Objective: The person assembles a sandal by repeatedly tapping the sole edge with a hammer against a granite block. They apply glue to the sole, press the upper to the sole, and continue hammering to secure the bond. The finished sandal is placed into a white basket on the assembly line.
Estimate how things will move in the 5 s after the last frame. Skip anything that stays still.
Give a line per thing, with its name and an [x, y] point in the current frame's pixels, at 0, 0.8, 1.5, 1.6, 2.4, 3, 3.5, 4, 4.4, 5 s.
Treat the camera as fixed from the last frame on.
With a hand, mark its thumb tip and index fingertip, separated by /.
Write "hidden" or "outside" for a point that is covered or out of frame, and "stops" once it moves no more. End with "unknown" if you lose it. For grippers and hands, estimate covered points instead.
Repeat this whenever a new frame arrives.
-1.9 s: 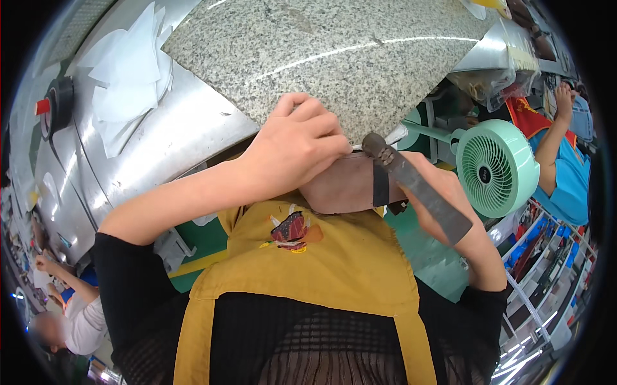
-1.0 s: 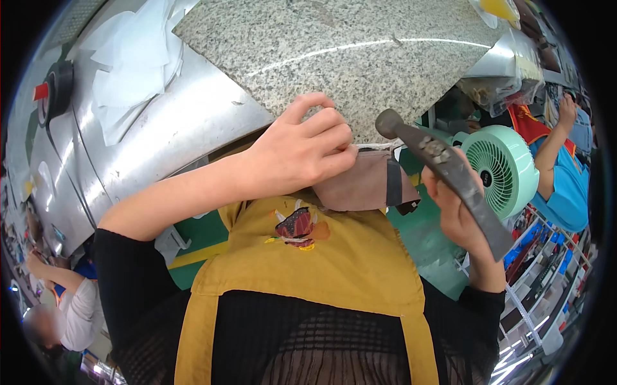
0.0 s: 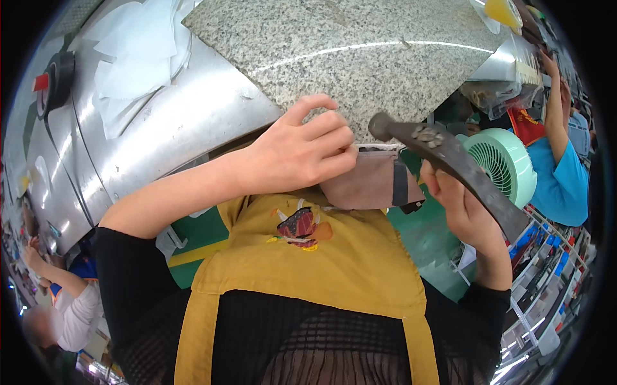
wooden-handled cobbler's hammer: [446, 161] [435, 167] [429, 179] [429, 183] [426, 100] [423, 81] [423, 81] [422, 92] [440, 180] [417, 191]
pinkish-brown shoe upper with white lining: [368, 180] [365, 181] [362, 182] [362, 182] [372, 186] [360, 217] [378, 182] [383, 180] [380, 186] [364, 186]
left hand: [329, 151]/[348, 148] [325, 151]/[340, 151] [317, 157]/[329, 152] [318, 157]/[329, 152] [328, 165]/[340, 160] [347, 194]/[358, 188] [358, 161]/[367, 156] [345, 169]/[369, 159] [347, 164]/[357, 161] [337, 165]/[351, 154]
right hand: [417, 183]/[407, 150] [412, 188]/[397, 151] [393, 199]/[386, 163] [387, 199]/[380, 165] [426, 113]/[432, 88] [371, 207]/[378, 187] [399, 157]/[406, 149] [426, 102]/[429, 84] [419, 196]/[416, 166] [403, 207]/[400, 169]

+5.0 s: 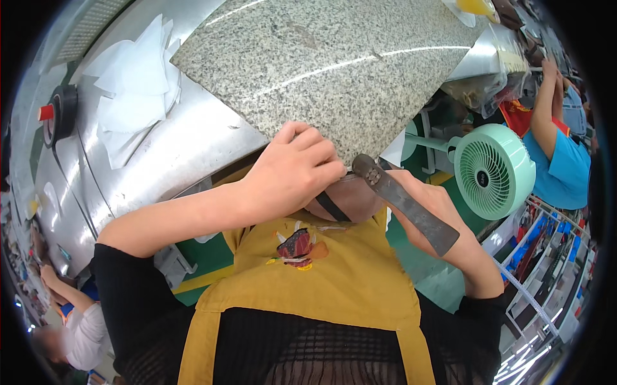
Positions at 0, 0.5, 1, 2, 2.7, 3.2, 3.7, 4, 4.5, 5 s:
wooden-handled cobbler's hammer: [401, 198] [414, 197] [394, 209] [406, 202] [379, 212] [404, 201] [409, 195] [393, 205] [414, 191] [405, 201]
pinkish-brown shoe upper with white lining: [351, 199] [359, 197] [352, 201] [347, 200] [338, 205] [341, 200] [345, 202] [335, 202] stops
left hand: [322, 182]/[335, 171] [323, 181]/[335, 174] [316, 184]/[328, 178] [308, 186]/[320, 179] [312, 181]/[315, 176] [334, 173]/[339, 165] [321, 184]/[337, 174] [319, 175]/[330, 167] [312, 180]/[328, 175] [308, 181]/[324, 175]
right hand: [391, 216]/[383, 179] [390, 217]/[385, 179] [389, 216]/[377, 183] [376, 223]/[374, 184] [368, 214]/[355, 186] [393, 201]/[387, 182] [397, 213]/[385, 182] [383, 218]/[375, 183] [383, 217]/[376, 185] [387, 213]/[375, 182]

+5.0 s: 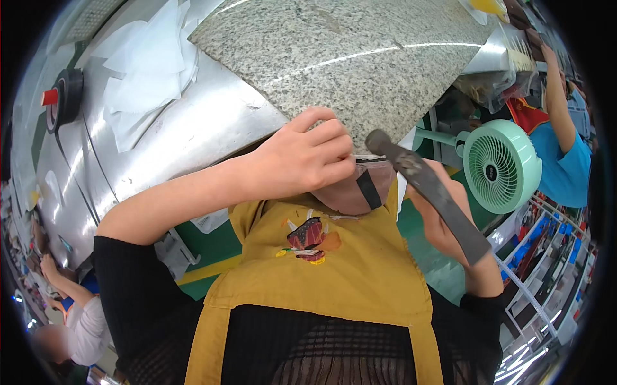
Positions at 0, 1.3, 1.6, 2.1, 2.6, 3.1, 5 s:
wooden-handled cobbler's hammer: [428, 186] [408, 180] [447, 169] [435, 180] [438, 185] [416, 196] [442, 178]
left hand: [328, 164]/[346, 158] [334, 161]/[340, 153] [356, 179]/[357, 169] [351, 163]/[361, 154] [347, 165]/[363, 157] [339, 168]/[355, 160] [355, 166]/[361, 160]
right hand: [408, 199]/[398, 167] [391, 197]/[387, 173] [430, 175]/[423, 168] [423, 182]/[416, 170] [417, 199]/[411, 169] [413, 199]/[402, 168] [425, 185]/[420, 179]

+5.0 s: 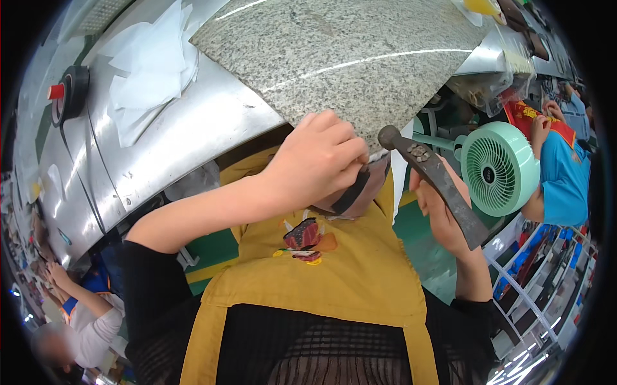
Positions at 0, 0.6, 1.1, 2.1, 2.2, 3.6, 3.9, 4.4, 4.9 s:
wooden-handled cobbler's hammer: [434, 175] [410, 193] [413, 190] [397, 200] [411, 188] [401, 191] [432, 167] [428, 179] [404, 199]
pinkish-brown shoe upper with white lining: [360, 189] [355, 186] [352, 186] [349, 189] [351, 189] [344, 189] [351, 188] stops
left hand: [349, 165]/[354, 159] [341, 166]/[359, 155] [332, 168]/[351, 156] [327, 172]/[345, 159] [327, 171]/[345, 158] [327, 161]/[333, 159] [335, 165]/[338, 160] [338, 164]/[352, 156] [336, 171]/[354, 161]
right hand: [417, 182]/[412, 177] [402, 198]/[392, 168] [400, 199]/[396, 164] [391, 208]/[383, 170] [397, 204]/[386, 167] [388, 199]/[378, 167] [413, 179]/[405, 169] [415, 184]/[408, 169] [397, 201]/[392, 175]

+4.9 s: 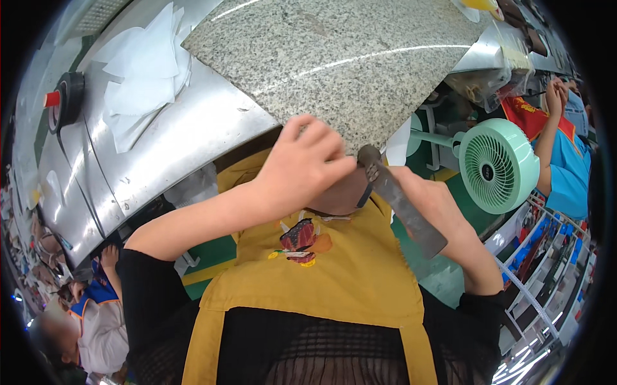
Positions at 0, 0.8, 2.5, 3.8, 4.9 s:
wooden-handled cobbler's hammer: [399, 199] [400, 194] [412, 174] [401, 187] [414, 182]
left hand: [331, 173]/[348, 162] [326, 171]/[337, 168] [330, 177]/[339, 169] [334, 168]/[346, 159] [322, 175]/[334, 166]
right hand: [393, 201]/[386, 176] [390, 200]/[378, 170] [397, 194]/[387, 172] [401, 190]/[393, 158] [393, 199]/[383, 164]

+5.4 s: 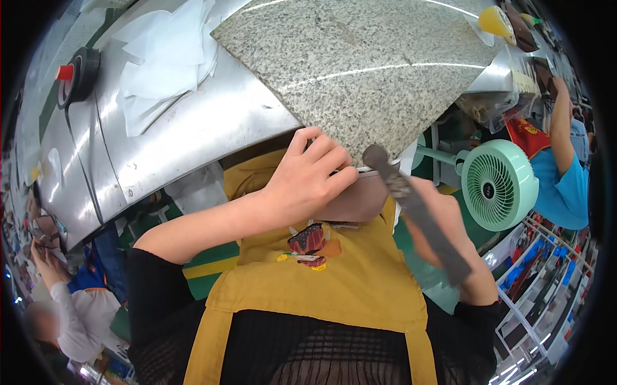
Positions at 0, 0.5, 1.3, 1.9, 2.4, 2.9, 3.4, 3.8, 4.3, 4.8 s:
wooden-handled cobbler's hammer: [415, 208] [421, 194] [414, 200] [436, 186] [425, 186] [402, 200] [389, 96] stops
pinkish-brown shoe upper with white lining: [357, 199] [357, 199] [352, 202] [359, 200] [359, 200] [352, 204] [340, 217] [326, 239] [337, 232] [353, 205]
left hand: [338, 178]/[346, 174] [359, 166]/[369, 160] [340, 176]/[355, 166] [338, 181]/[352, 172] [335, 181]/[346, 173] [337, 181]/[346, 173] [326, 195]/[332, 194] [332, 216]/[334, 205] [340, 213]/[338, 202] [354, 170]/[355, 162]
right hand: [397, 214]/[391, 180] [412, 194]/[409, 176] [406, 206]/[398, 179] [406, 202]/[399, 170] [408, 194]/[398, 167] [394, 206]/[386, 177] [393, 138]/[398, 111] [356, 224]/[356, 209] [372, 205]/[369, 195] [384, 169]/[390, 159]

